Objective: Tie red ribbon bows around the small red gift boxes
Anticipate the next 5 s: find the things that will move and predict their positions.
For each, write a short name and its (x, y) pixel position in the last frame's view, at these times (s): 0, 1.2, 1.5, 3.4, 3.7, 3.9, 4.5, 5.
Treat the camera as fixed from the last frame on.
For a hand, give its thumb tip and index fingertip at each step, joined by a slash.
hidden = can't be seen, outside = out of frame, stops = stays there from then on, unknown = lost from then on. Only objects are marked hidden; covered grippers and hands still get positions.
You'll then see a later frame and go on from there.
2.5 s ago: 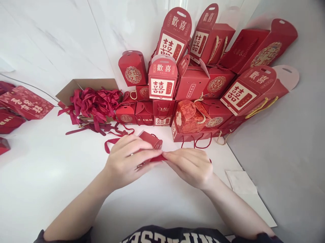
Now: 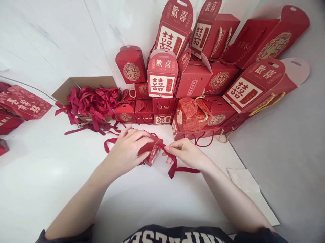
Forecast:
red satin ribbon: (172, 160) (162, 155) (153, 145) (128, 138) (123, 136) (121, 136) (119, 138) (141, 143)
left hand: (148, 149)/(154, 144) (140, 138)/(147, 136) (135, 137)/(133, 123) (96, 124)/(95, 133) (73, 123)/(66, 132) (70, 125)/(71, 132) (63, 135)/(64, 153) (46, 143)/(60, 165)
right hand: (165, 147)/(168, 162) (162, 137)/(163, 141) (146, 128)/(148, 127) unknown

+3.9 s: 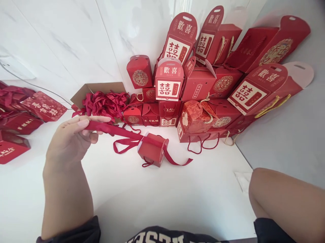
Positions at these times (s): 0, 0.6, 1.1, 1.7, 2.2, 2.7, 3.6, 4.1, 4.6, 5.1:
small red gift box: (153, 149) (153, 149) (153, 149) (165, 160) (164, 159) (164, 159) (165, 159) (168, 163) (171, 163) (172, 162)
red satin ribbon: (132, 135) (129, 137) (151, 141) (174, 141) (163, 144) (163, 143) (187, 132) (191, 134) (181, 127) (165, 136)
left hand: (91, 124)/(91, 129) (87, 131)/(86, 147) (78, 135)/(85, 156) (161, 130)/(156, 120) (168, 129)/(160, 131) (167, 130)/(158, 125) (164, 165)/(175, 140) (169, 165)/(174, 149) (172, 160)/(174, 154) (175, 161)/(176, 160)

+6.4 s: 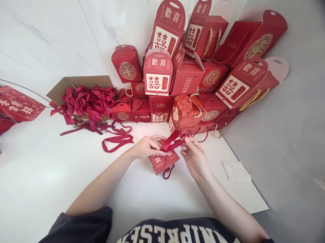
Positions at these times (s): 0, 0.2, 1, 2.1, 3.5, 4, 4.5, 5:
small red gift box: (164, 159) (163, 158) (165, 156) (164, 159) (163, 156) (163, 153) stops
red satin ribbon: (172, 142) (173, 143) (154, 159) (156, 157) (166, 153) stops
left hand: (166, 156)/(164, 158) (165, 154)/(166, 156) (166, 156)/(162, 159) (165, 157)/(165, 158) (160, 150)/(163, 149) stops
right hand: (187, 138)/(188, 140) (191, 142)/(193, 142) (139, 192)/(140, 189) (166, 150)/(170, 152) (168, 146)/(162, 146) (165, 146)/(163, 146) (169, 143)/(164, 144) (170, 144)/(162, 143)

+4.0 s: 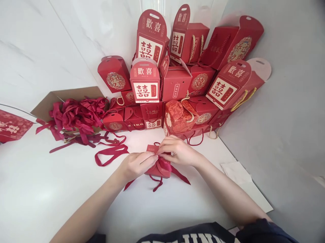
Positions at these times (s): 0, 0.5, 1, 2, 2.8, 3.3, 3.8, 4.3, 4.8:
red satin ribbon: (164, 163) (164, 165) (164, 163) (165, 164) (165, 161) (166, 165) (163, 152) (175, 159) (164, 157)
right hand: (160, 155)/(158, 156) (164, 152)/(159, 154) (165, 153)/(157, 153) (165, 153)/(157, 156) (167, 156)/(162, 156) (165, 154)/(162, 155) (174, 143)/(168, 146) (193, 172)/(187, 163) (168, 154)/(176, 161)

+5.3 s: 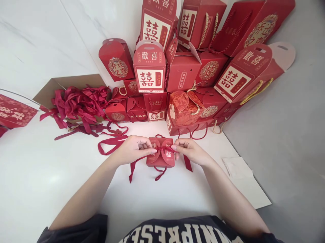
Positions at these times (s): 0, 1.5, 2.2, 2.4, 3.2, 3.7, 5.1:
red satin ribbon: (162, 149) (157, 155) (161, 154) (162, 153) (153, 160) (156, 158) (157, 153)
left hand: (157, 151)/(151, 153) (134, 172)/(138, 170) (156, 160)/(157, 161) (161, 155)/(159, 157) (162, 159)/(162, 154) (163, 153)/(159, 155) (162, 159)/(157, 156)
right hand: (173, 146)/(176, 154) (174, 150)/(180, 156) (173, 150)/(177, 156) (175, 155)/(177, 159) (163, 153)/(156, 151) (163, 148)/(161, 149) (171, 155)/(169, 157)

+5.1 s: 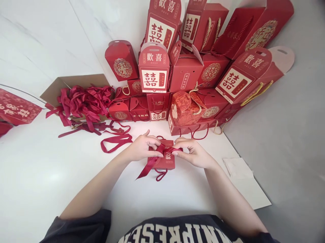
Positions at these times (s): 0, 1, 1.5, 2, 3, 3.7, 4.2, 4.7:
left hand: (164, 157)/(159, 154) (164, 158)/(156, 155) (164, 157)/(161, 153) (164, 152)/(161, 151) (160, 148)/(155, 148) (159, 151)/(162, 148) (157, 148)/(163, 148) (156, 148)/(160, 151)
right hand: (173, 153)/(171, 155) (169, 149)/(169, 156) (164, 151)/(155, 149) (163, 147)/(163, 146) (165, 150)/(162, 152) (164, 151)/(163, 152) (167, 143)/(163, 145) (165, 148)/(161, 148)

